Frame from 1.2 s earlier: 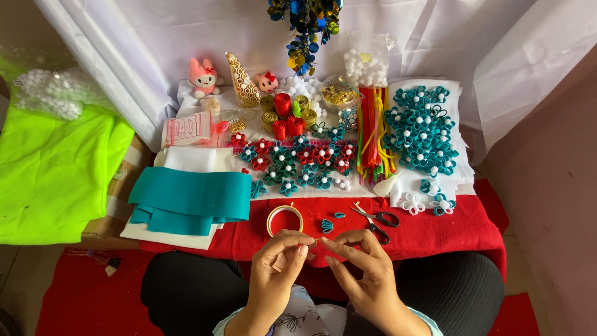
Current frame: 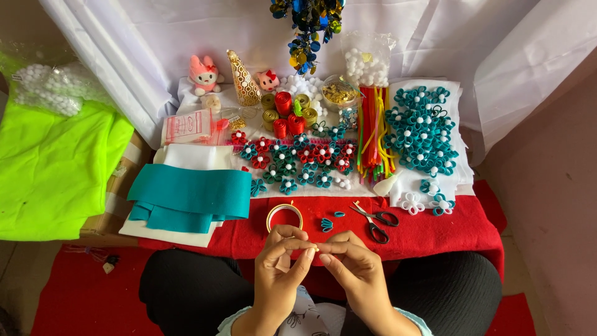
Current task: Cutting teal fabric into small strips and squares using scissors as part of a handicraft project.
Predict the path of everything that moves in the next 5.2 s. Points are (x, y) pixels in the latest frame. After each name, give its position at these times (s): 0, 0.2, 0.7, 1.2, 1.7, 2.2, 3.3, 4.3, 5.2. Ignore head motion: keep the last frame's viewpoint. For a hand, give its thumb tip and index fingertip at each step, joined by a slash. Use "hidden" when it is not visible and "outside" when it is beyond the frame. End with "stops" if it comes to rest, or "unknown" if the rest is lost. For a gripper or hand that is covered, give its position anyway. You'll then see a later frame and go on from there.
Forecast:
teal fabric petal cluster: (326, 224) (326, 224) (326, 224) (326, 224) (326, 224) (326, 224) (326, 224) (328, 224) (317, 246)
small piece of double-sided tape: (316, 249) (316, 249) (320, 248) (321, 251) (321, 252) (319, 248) (326, 245) (360, 252) (334, 260)
left hand: (313, 255)/(313, 247) (314, 254)/(313, 248) (317, 255)/(318, 247) (316, 256)/(317, 253) (317, 259)/(317, 256) (315, 256)/(315, 254) (323, 252)/(323, 246) (328, 231)/(331, 220) (323, 256)/(323, 246)
right hand: (323, 260)/(316, 250) (323, 258)/(315, 251) (325, 255)/(323, 254) (329, 255)/(327, 256) (331, 258)/(328, 257) (331, 256)/(324, 253) (335, 251)/(333, 250) (367, 258)/(365, 257) (342, 264)/(341, 261)

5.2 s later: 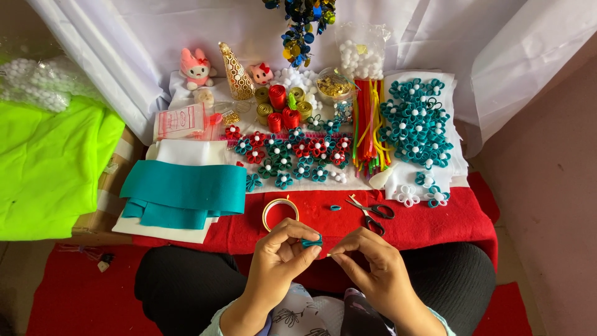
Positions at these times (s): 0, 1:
right hand: (337, 259)/(336, 256) (332, 254)/(329, 245)

